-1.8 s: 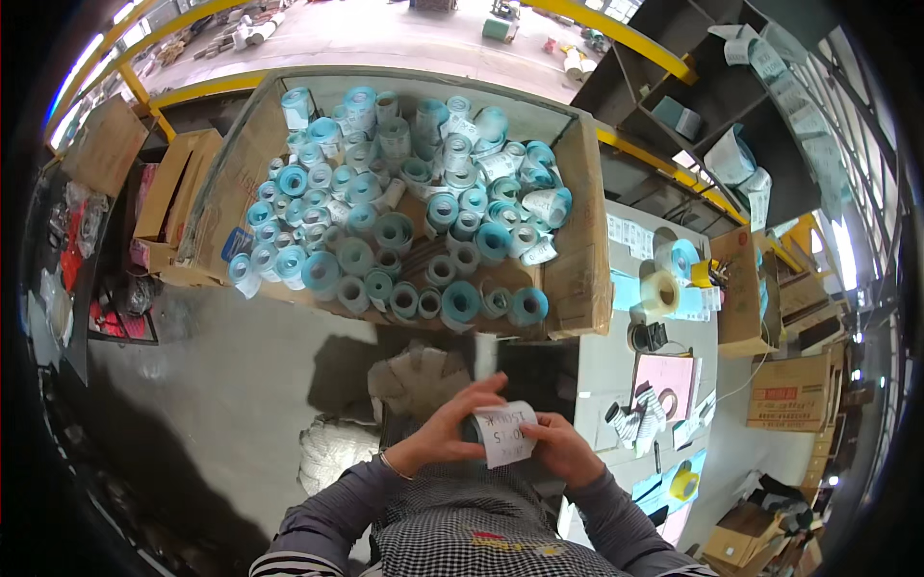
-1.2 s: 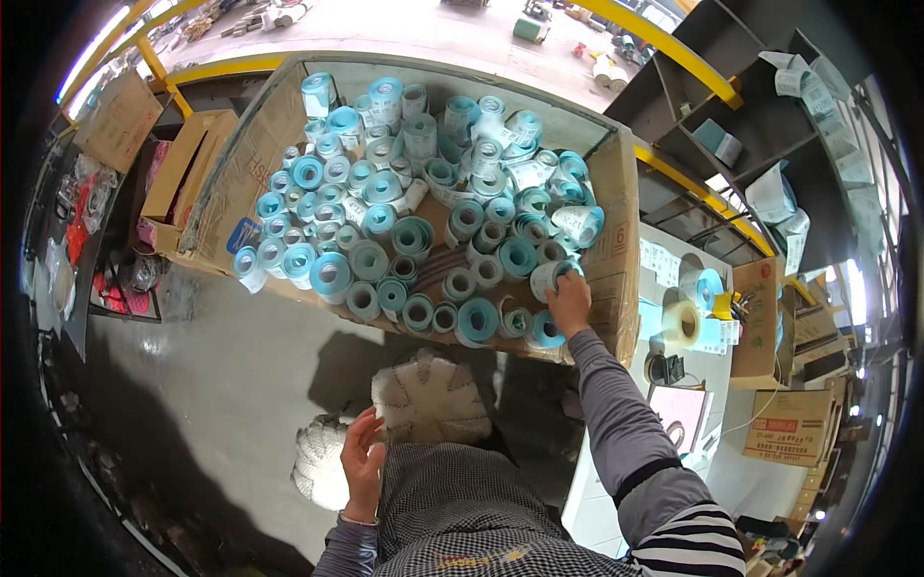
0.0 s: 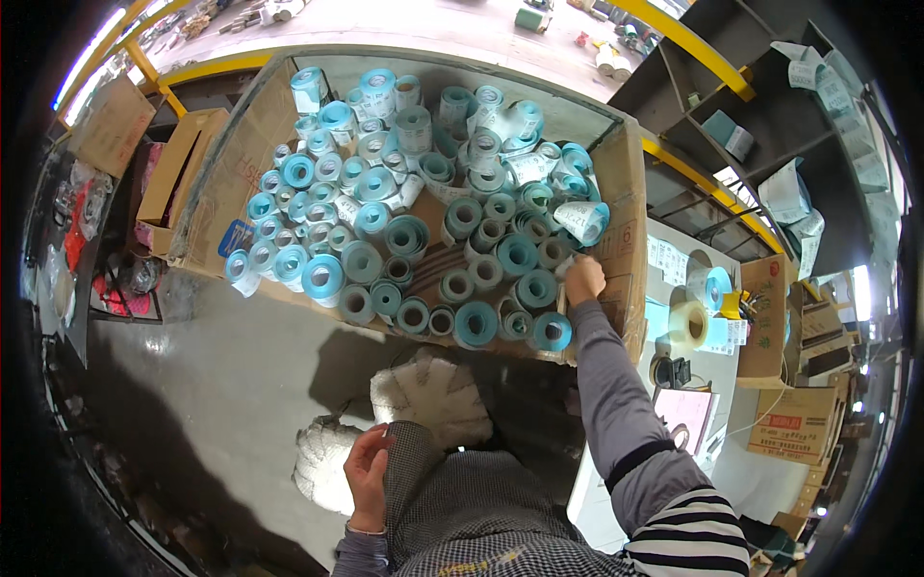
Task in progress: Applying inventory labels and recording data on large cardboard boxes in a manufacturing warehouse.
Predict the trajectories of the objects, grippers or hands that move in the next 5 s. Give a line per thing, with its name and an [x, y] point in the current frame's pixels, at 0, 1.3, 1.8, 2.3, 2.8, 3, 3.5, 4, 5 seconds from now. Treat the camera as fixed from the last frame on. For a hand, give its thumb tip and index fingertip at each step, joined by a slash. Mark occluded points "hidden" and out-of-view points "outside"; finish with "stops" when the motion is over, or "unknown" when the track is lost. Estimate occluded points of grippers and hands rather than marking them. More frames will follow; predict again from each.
white and blue label roll: [567, 268] outside outside outside outside outside outside stops
black pen: [643, 511] [643, 511] [643, 511] [643, 511] [643, 511] [643, 511] [643, 511] [643, 511] [636, 549]
left hand: [386, 453]/[383, 433] [598, 560]/[599, 546] [615, 576]/[611, 567] [618, 562]/[616, 553] [589, 576]/[600, 567] outside outside outside outside/[601, 575]
right hand: [573, 264]/[575, 261] [611, 560]/[615, 552] [627, 566]/[614, 573] [619, 564]/[618, 557] [623, 574]/[619, 571] [617, 567]/[613, 565] [587, 565]/[606, 566] [604, 562]/[614, 560] [631, 544]/[628, 544]

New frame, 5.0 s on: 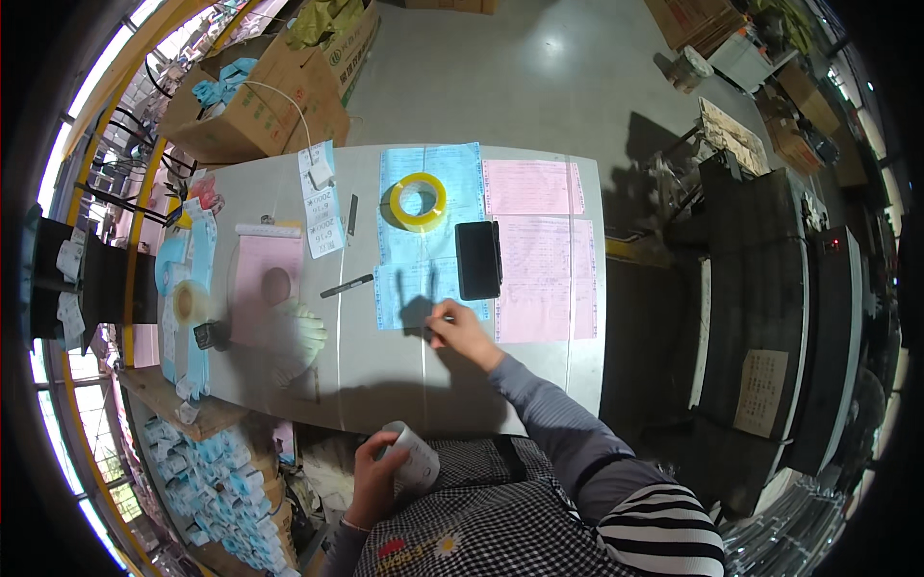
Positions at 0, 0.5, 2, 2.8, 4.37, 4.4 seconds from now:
white and blue label roll: [410, 459] [482, 380] [416, 433] [397, 456] [477, 378] [478, 377]
black pen: [435, 317] [585, 269] [437, 367] [386, 364] [581, 281] [582, 280]
left hand: [401, 453]/[403, 442] [498, 378]/[496, 329] [415, 423]/[417, 417] [385, 443]/[382, 437] [494, 388]/[504, 337] [495, 386]/[506, 335]
right hand: [430, 322]/[435, 321] [579, 269]/[583, 265] [450, 388]/[435, 367] [390, 372]/[377, 354] [572, 275]/[574, 279] [572, 273]/[574, 278]

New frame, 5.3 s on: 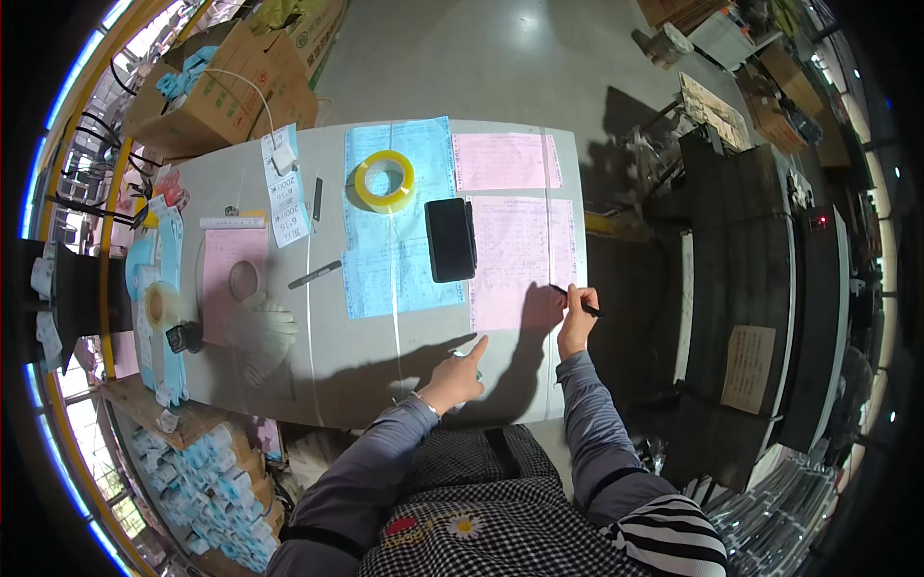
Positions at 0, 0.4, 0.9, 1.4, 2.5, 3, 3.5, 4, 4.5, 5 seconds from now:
white and blue label roll: [461, 378] [457, 386] [453, 388] [435, 411] [376, 446] [326, 495] [319, 518] [300, 509] [289, 518] [281, 533]
black pen: [576, 300] [571, 304] [562, 300] [485, 323] [312, 350] stops
left hand: [476, 386]/[483, 336] [467, 407]/[475, 360] [464, 408]/[468, 361] [445, 401]/[439, 378] [350, 435]/[361, 429] [307, 495]/[314, 475] [304, 526]/[303, 507] [298, 514]/[299, 499] [287, 524]/[276, 497] [266, 533]/[262, 512]
right hand: [573, 287]/[573, 297] [562, 292]/[566, 296] [552, 292]/[557, 292] [477, 325]/[478, 311] [375, 392]/[362, 406] [307, 466]/[287, 429] [280, 457]/[267, 415] [301, 518]/[277, 503] [266, 513]/[269, 509] [268, 499]/[283, 498]

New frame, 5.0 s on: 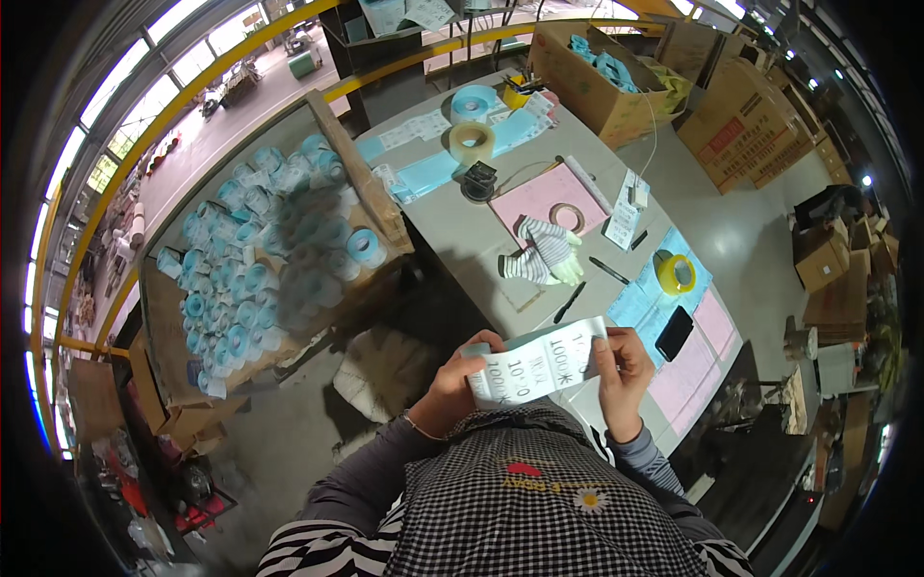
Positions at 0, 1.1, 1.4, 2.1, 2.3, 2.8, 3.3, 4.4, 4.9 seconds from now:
white and blue label roll: [488, 375] [406, 390] [406, 375] [354, 212] [364, 227] hidden hidden hidden hidden
short strip of printed labels: hidden [440, 413] [429, 397] [469, 362] [484, 347] [547, 385] [596, 573] [761, 463] [776, 355]
left hand: [483, 361]/[503, 345] [440, 391]/[443, 394] [417, 371]/[424, 364] [362, 206]/[351, 202] [366, 216]/[361, 210] [392, 239]/[390, 228] [616, 565]/[616, 557] [753, 480]/[750, 474] [776, 357]/[769, 354]
right hand: [599, 342]/[599, 352] [456, 397]/[456, 398] [444, 388]/[452, 383] [492, 358]/[500, 371] [502, 351]/[510, 367] [567, 416]/[561, 415] outside [772, 480]/[772, 479] [810, 377]/[812, 375]

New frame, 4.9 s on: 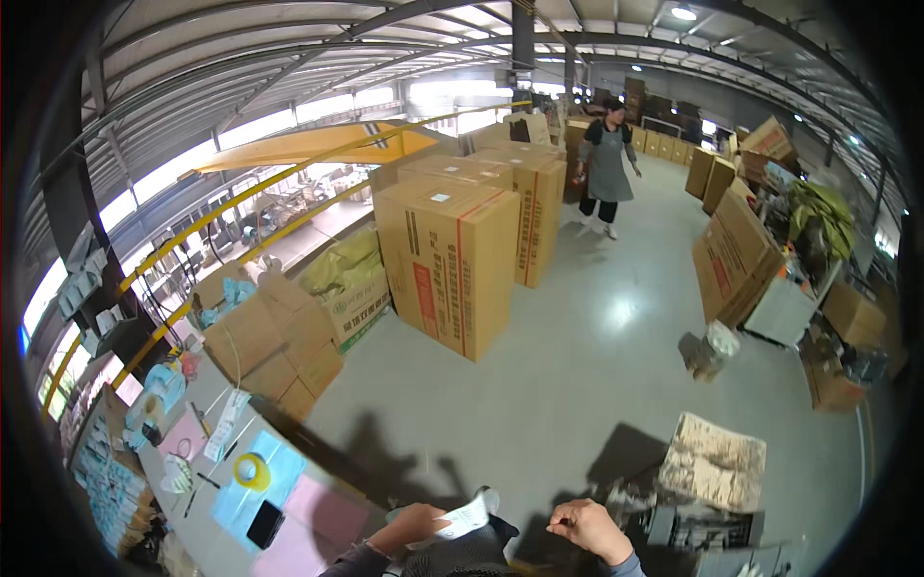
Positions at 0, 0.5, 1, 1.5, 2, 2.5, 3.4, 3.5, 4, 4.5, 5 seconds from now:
short strip of printed labels: [463, 519] [568, 336] [569, 272] [588, 222] [625, 198] [629, 174] [640, 155] [644, 153] [659, 151] [659, 149] [680, 152]
left hand: [453, 525]/[445, 523] [557, 336]/[551, 343] [564, 279]/[562, 280] [582, 223]/[583, 224] [618, 196]/[620, 199] [629, 174]/[629, 177] [637, 158]/[637, 159] [641, 155]/[642, 156] [654, 150]/[655, 152] [659, 149]/[660, 150] [678, 151]/[679, 153]
right hand: [549, 530]/[555, 524] [610, 372]/[611, 364] [610, 275]/[609, 271] [628, 239]/[631, 237] [653, 216]/[656, 216] [641, 187]/[639, 188] [643, 152]/[641, 153] [648, 151]/[646, 152] [662, 150]/[661, 151] [672, 150]/[671, 151] [701, 166]/[701, 166]

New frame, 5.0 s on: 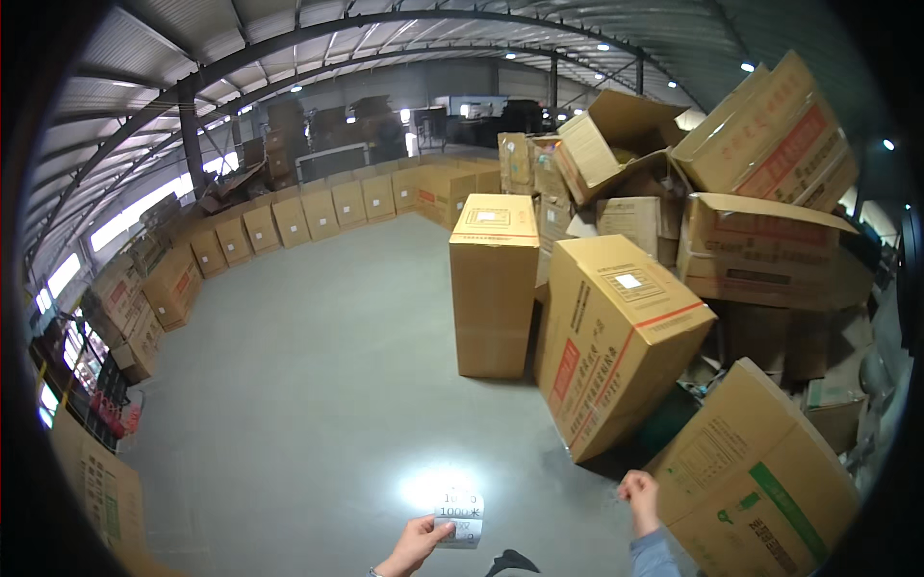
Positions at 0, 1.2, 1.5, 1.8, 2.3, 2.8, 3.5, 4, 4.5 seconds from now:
short strip of printed labels: [459, 521] [583, 342] [585, 354] [582, 359] [581, 343] [583, 343] [584, 351] hidden hidden
small white sticker label: [628, 281] [628, 281] [628, 281] [628, 281] [592, 308] [593, 307] [590, 298] [592, 299] [603, 279]
left hand: [449, 527]/[454, 525] [570, 350]/[572, 353] [567, 361]/[568, 365] [566, 363]/[569, 367] [569, 344]/[586, 345] [564, 345]/[581, 349] [565, 355]/[585, 357] [567, 363]/[582, 365] [574, 346]/[588, 355]
right hand: [628, 481]/[626, 480] [597, 286]/[601, 278] [595, 294]/[600, 285] [592, 291]/[598, 284] [594, 291]/[597, 287] [595, 290]/[597, 285] [581, 285]/[581, 278] [588, 278]/[588, 274] [594, 261]/[594, 260]

